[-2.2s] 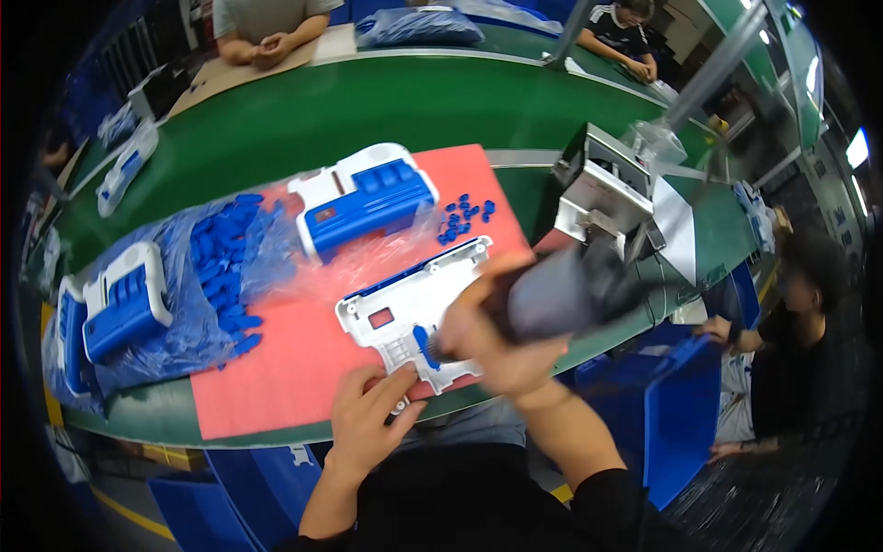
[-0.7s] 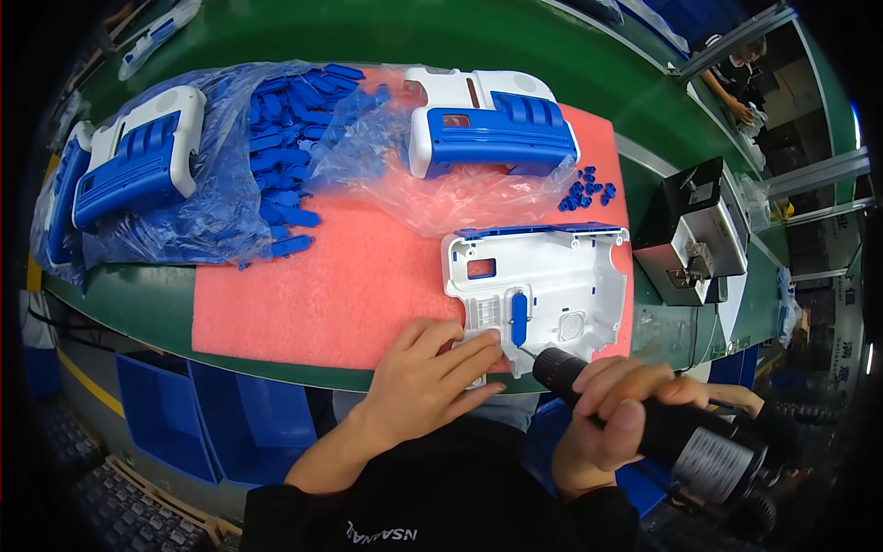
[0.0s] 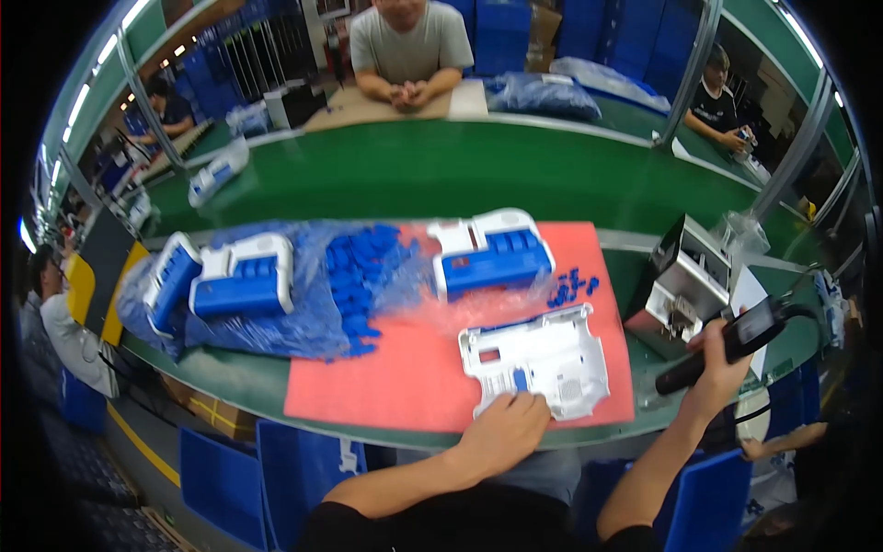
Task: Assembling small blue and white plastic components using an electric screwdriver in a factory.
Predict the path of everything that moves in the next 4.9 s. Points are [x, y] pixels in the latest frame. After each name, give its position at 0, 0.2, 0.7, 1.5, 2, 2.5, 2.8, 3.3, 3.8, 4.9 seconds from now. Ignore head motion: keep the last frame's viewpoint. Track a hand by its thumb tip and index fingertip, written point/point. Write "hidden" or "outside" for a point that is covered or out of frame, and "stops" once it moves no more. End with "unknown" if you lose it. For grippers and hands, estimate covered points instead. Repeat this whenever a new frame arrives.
black electric screwdriver: [724, 346] [690, 267] stops
white and blue plastic housing: [535, 363] [552, 274] [444, 167] [341, 191] stops
white and blue plastic housing: [491, 254] [491, 254] [491, 254] [495, 288] [517, 388] [518, 380] [511, 385] [511, 385] [509, 380] [521, 383]
long blue plastic strip: hidden hidden hidden hidden hidden hidden hidden [377, 357] [520, 400] [504, 399]
small blue plastic button: hidden hidden hidden hidden [577, 346] [502, 408] [506, 400] [503, 403] [503, 403] hidden
left hand: [529, 429]/[534, 413] [527, 339]/[531, 329] [468, 189]/[467, 174] [422, 320]/[435, 268] [527, 340]/[526, 323] [481, 446]/[476, 421] [460, 443]/[458, 424] [375, 373]/[374, 357] [482, 430]/[478, 398] [493, 443]/[504, 422]
right hand: [714, 328]/[738, 309] [698, 373]/[727, 367] [629, 402]/[628, 397] [563, 310]/[564, 301] [585, 349]/[580, 337] [510, 411]/[507, 402] [516, 407]/[515, 398] [544, 395]/[542, 373] [525, 391]/[524, 380] [692, 276]/[709, 252]

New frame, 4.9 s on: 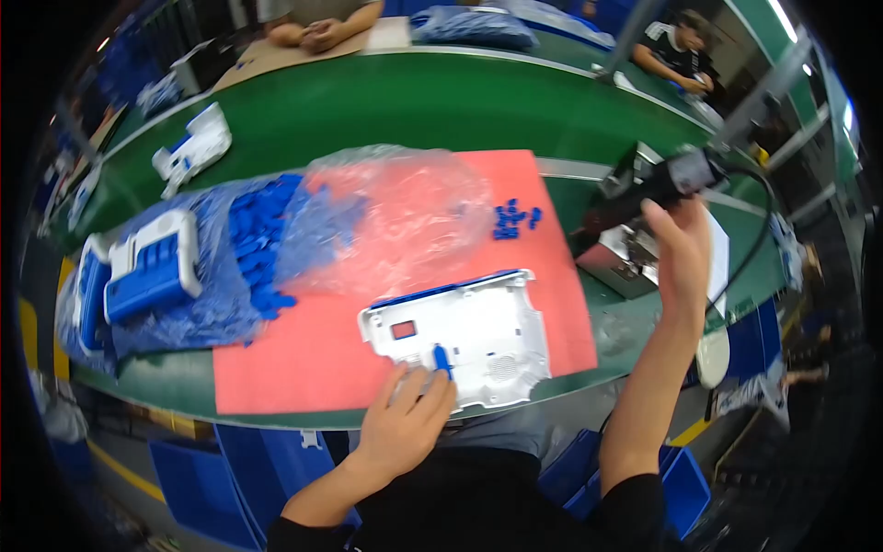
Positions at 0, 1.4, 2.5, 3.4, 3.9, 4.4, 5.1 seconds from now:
black electric screwdriver: [651, 193] [585, 342] [741, 260] [603, 345] [604, 351] [584, 369] [708, 267]
white and blue plastic housing: [458, 342] [464, 339] [473, 320] [477, 319] [480, 317] [474, 317] [468, 319]
long blue plastic strip: [441, 362] [443, 355] [455, 337] stops
left hand: [439, 414]/[446, 388] [455, 407]/[456, 393] [459, 390]/[460, 371] [463, 392]/[467, 374] [464, 393]/[468, 375] [458, 397]/[467, 374] [458, 390]/[460, 376]
right hand: [653, 206]/[670, 179] [516, 329]/[589, 253] [720, 224]/[741, 209] [555, 317]/[613, 260] [555, 323]/[612, 266] [494, 343]/[542, 323] [688, 242]/[712, 231]

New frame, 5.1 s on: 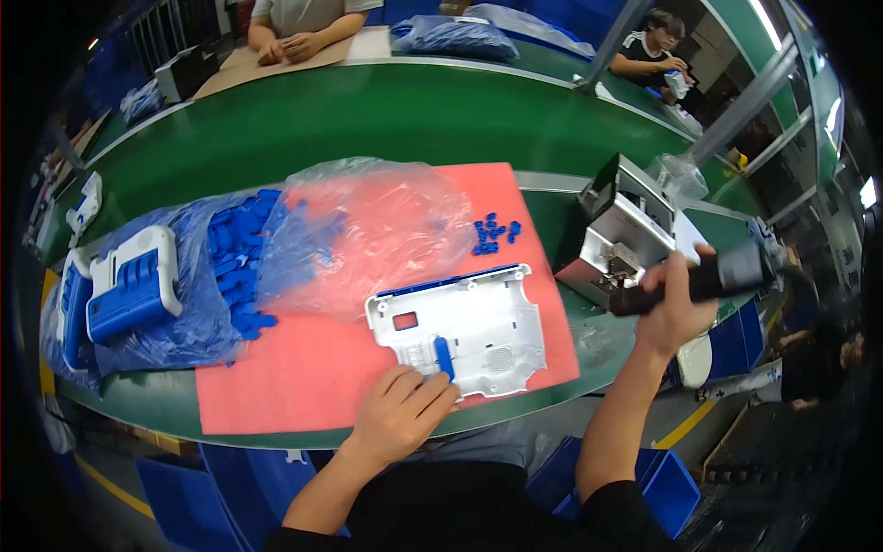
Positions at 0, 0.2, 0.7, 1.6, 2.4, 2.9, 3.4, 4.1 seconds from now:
black electric screwdriver: [697, 282] [656, 382] [558, 371] [721, 253] [564, 411] [573, 394] [745, 237] [708, 292]
right hand: [679, 258]/[702, 246] [642, 347]/[691, 298] [512, 351]/[585, 286] [700, 221]/[718, 221] [529, 402]/[596, 351] [548, 384]/[599, 329] [759, 212]/[765, 217] [686, 263]/[708, 249]

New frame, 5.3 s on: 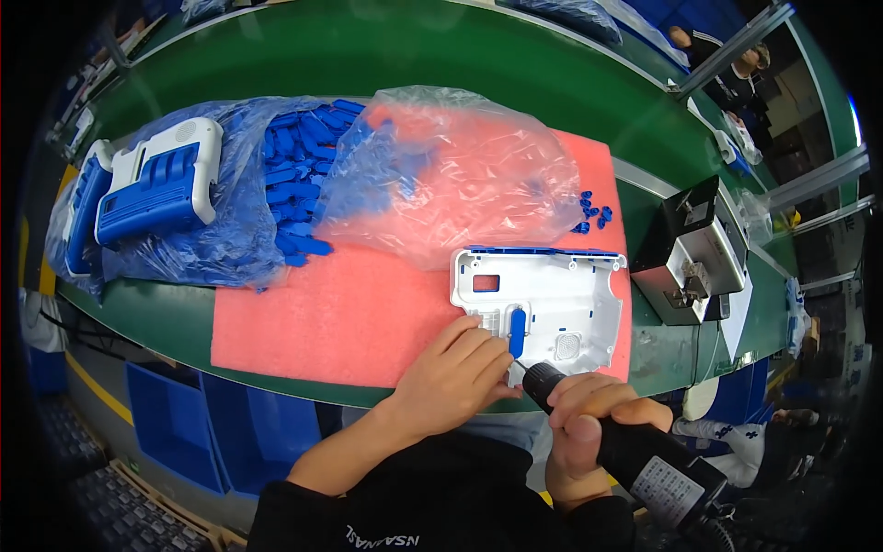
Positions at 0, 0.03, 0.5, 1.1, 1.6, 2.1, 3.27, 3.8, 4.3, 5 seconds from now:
black electric screwdriver: [624, 444] [623, 447] [753, 344] [736, 262] stops
white and blue plastic housing: [537, 313] [537, 313] [555, 293] [468, 176] outside [443, 53] [244, 23] stops
white and blue plastic housing: [159, 181] [159, 181] [159, 181] [159, 181] [159, 181] [159, 181] [477, 306] [519, 283] [508, 293] [508, 291]
clear plastic bag: [450, 174] [450, 174] [450, 174] [416, 140] [501, 6] [423, 62] [234, 39] stops
long blue plastic strip: [517, 333] [517, 333] [516, 316] [442, 186] outside [429, 63] [221, 51] stops
small blue plastic button: hidden hidden hidden hidden hidden hidden hidden [539, 193] [511, 320] [489, 319]
left hand: [509, 390]/[505, 359] [509, 390]/[505, 358] [492, 375]/[507, 352] [473, 245]/[472, 231] outside [473, 87]/[468, 77] [411, 234]/[438, 223] [488, 222]/[506, 195] [563, 229]/[579, 187] [332, 222]/[332, 201]
right hand: [565, 426]/[620, 410] [557, 426]/[616, 409] [742, 317]/[759, 305] [636, 359]/[654, 348] [625, 364]/[629, 359] [624, 363]/[624, 359] [574, 212]/[570, 197] [554, 188]/[554, 183] [518, 329]/[518, 317] [505, 311]/[511, 304]

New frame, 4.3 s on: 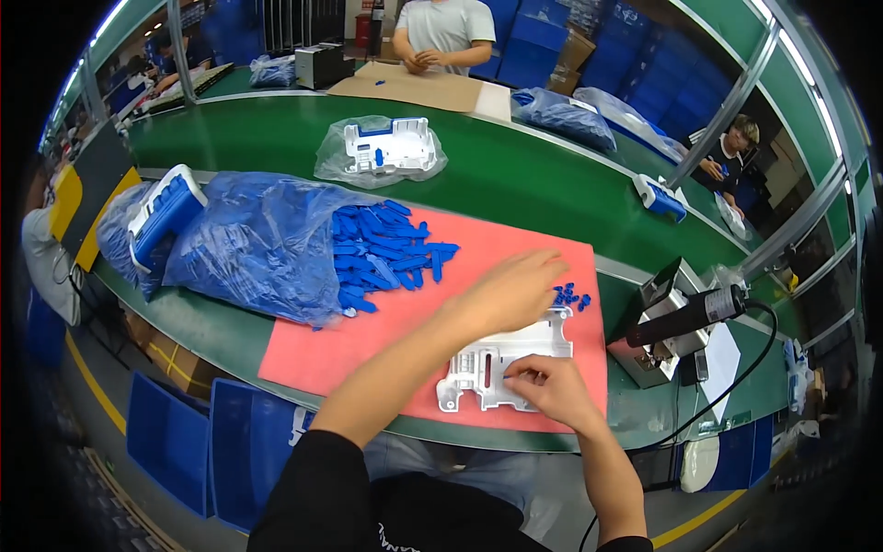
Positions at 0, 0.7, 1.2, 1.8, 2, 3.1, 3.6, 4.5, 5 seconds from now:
black electric screwdriver: [687, 317] [687, 317] [687, 317] [687, 317] [687, 317] [746, 343] [701, 385] [603, 347] [602, 346]
white and blue plastic housing: [505, 360] [504, 355] [504, 355] [505, 360] [506, 360] [505, 372] [525, 377] stops
long blue plastic strip: hidden hidden [496, 371] [491, 376] [491, 372] [494, 386] [510, 386] stops
left hand: [545, 309]/[559, 278] [378, 292]/[379, 277] [489, 367]/[495, 362] [469, 417]/[473, 398] [467, 417]/[473, 398] [486, 427]/[492, 411] [497, 423]/[501, 411] stops
right hand: [510, 383]/[511, 375] [500, 369]/[505, 364] [507, 373]/[502, 348] [499, 364]/[499, 355] [498, 361]/[498, 350] [723, 323]/[743, 314] [686, 364]/[731, 344] [560, 332]/[624, 301] [563, 331]/[625, 300]

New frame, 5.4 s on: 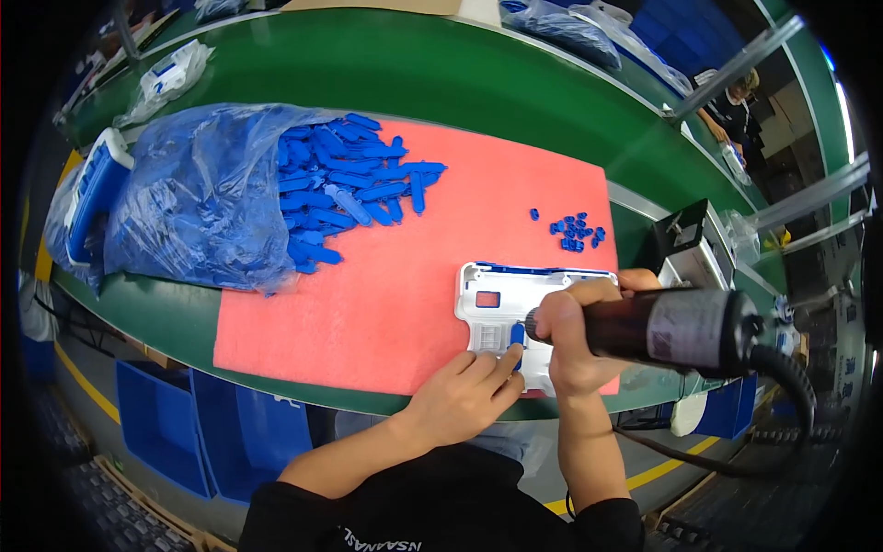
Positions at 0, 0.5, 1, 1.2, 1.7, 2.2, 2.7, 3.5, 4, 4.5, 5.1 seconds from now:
black electric screwdriver: [642, 327] [772, 300] [698, 397] [671, 380] [655, 395] [759, 315] [685, 405] [635, 391] [754, 314] [656, 417] [647, 402]
right hand: [562, 297]/[616, 267] [753, 273]/[770, 274] [678, 361]/[724, 333] [631, 352]/[686, 318] [573, 348]/[627, 336] [748, 287]/[770, 290] [658, 369]/[721, 342] [542, 343]/[587, 327] [735, 287]/[755, 286] [616, 394]/[694, 360] [603, 381]/[676, 348]

